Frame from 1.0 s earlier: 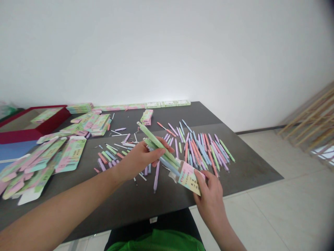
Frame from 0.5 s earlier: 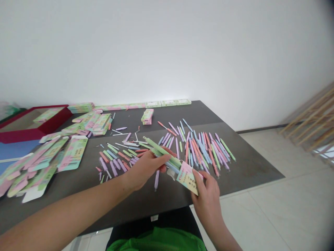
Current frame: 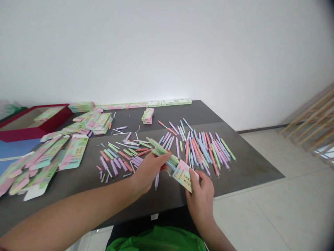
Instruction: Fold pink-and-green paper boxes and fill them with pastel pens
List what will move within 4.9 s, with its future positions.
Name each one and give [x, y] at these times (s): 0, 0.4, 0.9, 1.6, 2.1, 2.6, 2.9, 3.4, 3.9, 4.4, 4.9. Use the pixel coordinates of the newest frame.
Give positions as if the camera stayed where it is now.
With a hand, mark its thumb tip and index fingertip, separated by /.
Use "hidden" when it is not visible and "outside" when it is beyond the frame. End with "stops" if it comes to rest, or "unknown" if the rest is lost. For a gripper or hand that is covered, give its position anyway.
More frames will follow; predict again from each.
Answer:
pink-and-green paper box: [184, 175] [184, 172] [183, 165] [188, 163] [187, 171] [181, 176] [176, 177] [182, 175] [176, 176] [172, 176] [171, 178]
purple pen: [157, 180] hidden hidden [158, 170] [157, 165] [152, 172] [161, 170] hidden hidden hidden hidden
left hand: [173, 156]/[174, 157] [181, 157]/[175, 145] [174, 154]/[179, 144] [159, 179]/[155, 181] [142, 173]/[140, 174] [145, 175]/[144, 177] [164, 173]/[166, 172] [168, 170]/[178, 165] [171, 179]/[167, 157] [164, 174]/[166, 159] [160, 168]/[166, 159]
right hand: [193, 186]/[190, 171] [191, 182]/[189, 167] [187, 177]/[189, 161] [185, 173]/[194, 160] [195, 180]/[194, 166] [192, 183]/[187, 171] [186, 184]/[182, 171] [186, 182]/[186, 169] [181, 184]/[182, 169] [176, 186]/[179, 170] [178, 187]/[179, 173]

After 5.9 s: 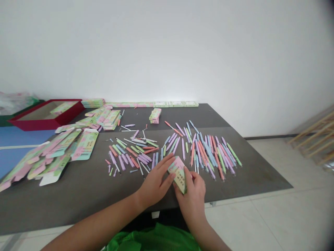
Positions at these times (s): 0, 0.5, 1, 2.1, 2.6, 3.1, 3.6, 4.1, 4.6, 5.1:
pink-and-green paper box: [178, 174] [166, 149] [152, 113] stops
pink-and-green paper box: hidden hidden hidden [137, 150] [177, 144] [177, 150] [178, 149] [180, 148] [181, 149] [181, 151]
left hand: [174, 173]/[175, 157] [148, 150]/[146, 138] [135, 152]/[136, 142] [130, 161]/[133, 137] [168, 175]/[164, 155] [171, 166]/[173, 155] [168, 164]/[172, 150] [165, 164]/[170, 153] [165, 165]/[171, 154] [163, 161]/[169, 149]
right hand: [179, 183]/[183, 169] [167, 158]/[169, 143] [150, 113]/[154, 112] [146, 160]/[130, 140] [177, 133]/[170, 142] [180, 138]/[169, 145] [182, 139]/[170, 143] [181, 140]/[173, 146] stops

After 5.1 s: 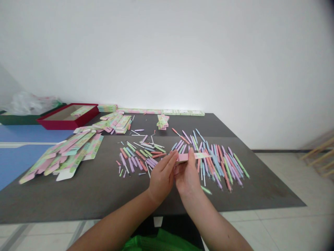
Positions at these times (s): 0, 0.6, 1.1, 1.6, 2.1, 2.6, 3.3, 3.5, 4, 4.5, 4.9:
pink-and-green paper box: [190, 157] [190, 154] [189, 153] [190, 154] [210, 166] [224, 176] [222, 176] [226, 177] [206, 169] [205, 172] [210, 168]
bunch of purple and green pens: hidden hidden hidden hidden [180, 150] [180, 150] [180, 145] [188, 148] [185, 171] [184, 178] [170, 159]
left hand: [172, 165]/[179, 153] [172, 166]/[177, 157] [170, 160]/[172, 155] [174, 168]/[180, 157] [179, 178]/[181, 162] [179, 149]/[175, 149] [182, 154]/[179, 150] [189, 154]/[186, 159] [191, 173]/[191, 183] [189, 177]/[192, 189] [177, 165]/[181, 166]
right hand: [189, 148]/[180, 150] [192, 147]/[183, 148] [194, 146]/[186, 147] [192, 146]/[182, 148] [191, 175]/[205, 165] [209, 182]/[224, 171] [208, 181]/[220, 172] [214, 183]/[213, 173] [206, 184]/[196, 168] [207, 189]/[197, 179] [211, 183]/[198, 167]

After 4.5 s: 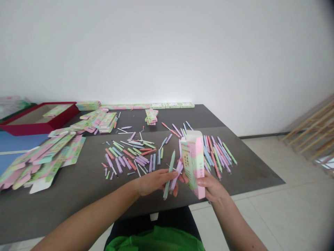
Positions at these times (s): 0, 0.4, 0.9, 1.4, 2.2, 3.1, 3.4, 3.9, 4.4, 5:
pink-and-green paper box: [193, 165] [198, 161] [189, 161] [179, 148] [180, 150] [177, 163] [178, 168] [178, 173] [182, 173] [182, 176]
bunch of purple and green pens: [173, 174] [157, 157] [175, 175] [166, 157] hidden [163, 146] [150, 133] [157, 129] [161, 132] [162, 133]
left hand: [178, 172]/[182, 183] [165, 161]/[170, 162] [166, 158]/[182, 156] [167, 154]/[175, 141] unknown
right hand: [195, 183]/[185, 173] [199, 177]/[187, 162] [191, 174]/[179, 164] [180, 154]/[172, 149] [184, 155]/[174, 147] [175, 180]/[168, 160] [184, 181]/[165, 167] [189, 178]/[163, 176] [194, 175]/[167, 175] [196, 182]/[168, 177]

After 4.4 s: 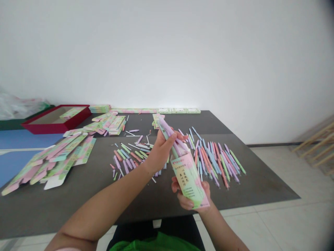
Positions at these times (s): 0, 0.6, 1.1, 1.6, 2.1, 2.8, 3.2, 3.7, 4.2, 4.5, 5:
pink-and-green paper box: [190, 179] [190, 182] [202, 182] [193, 195] [213, 201] [236, 193] [218, 187] [211, 190] [222, 191] [216, 192] [209, 189]
bunch of purple and green pens: [172, 137] [173, 138] [195, 152] hidden hidden hidden hidden hidden hidden hidden hidden
coral pink pen: hidden hidden hidden hidden [198, 159] [194, 159] [197, 142] [212, 171] [229, 179] [217, 181] hidden
purple pen: hidden hidden [189, 151] [189, 151] [189, 151] [189, 151] [189, 151] [189, 151] [189, 151] [186, 151] [206, 150]
left hand: [178, 134]/[174, 133] [180, 137]/[182, 140] [180, 151]/[180, 131] [188, 186]/[189, 184] [193, 171]/[197, 168] [194, 165]/[192, 167] [195, 141]/[197, 140] [212, 169]/[212, 171] [186, 152]/[190, 151] [185, 161]/[187, 163] [199, 147]/[198, 145]
right hand: [203, 182]/[175, 180] [204, 189]/[176, 182] [217, 192]/[189, 185] [213, 219]/[183, 201] [208, 220]/[198, 206] [229, 209]/[220, 193] [212, 203]/[207, 190] [206, 205]/[202, 191] [212, 206]/[206, 194] [209, 206]/[204, 194] [204, 203]/[200, 190]

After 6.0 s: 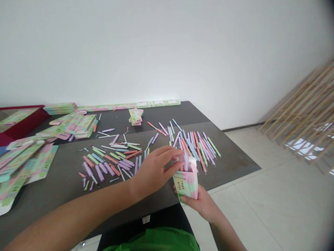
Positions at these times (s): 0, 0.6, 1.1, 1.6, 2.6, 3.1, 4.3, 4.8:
pink-and-green paper box: [186, 183] [186, 182] [186, 183] [183, 189] [163, 182] [161, 189] [157, 174] hidden
left hand: [180, 163]/[184, 154] [178, 170]/[185, 167] [177, 177]/[188, 166] [178, 165]/[182, 156] [154, 157]/[159, 155] [153, 164]/[159, 160] [138, 162]/[139, 148] [106, 157]/[112, 152]
right hand: [180, 199]/[177, 185] [180, 196]/[178, 185] [180, 200]/[177, 187] [180, 207]/[173, 193] [161, 182]/[164, 158] [158, 184]/[161, 160] [151, 162]/[158, 143] unknown

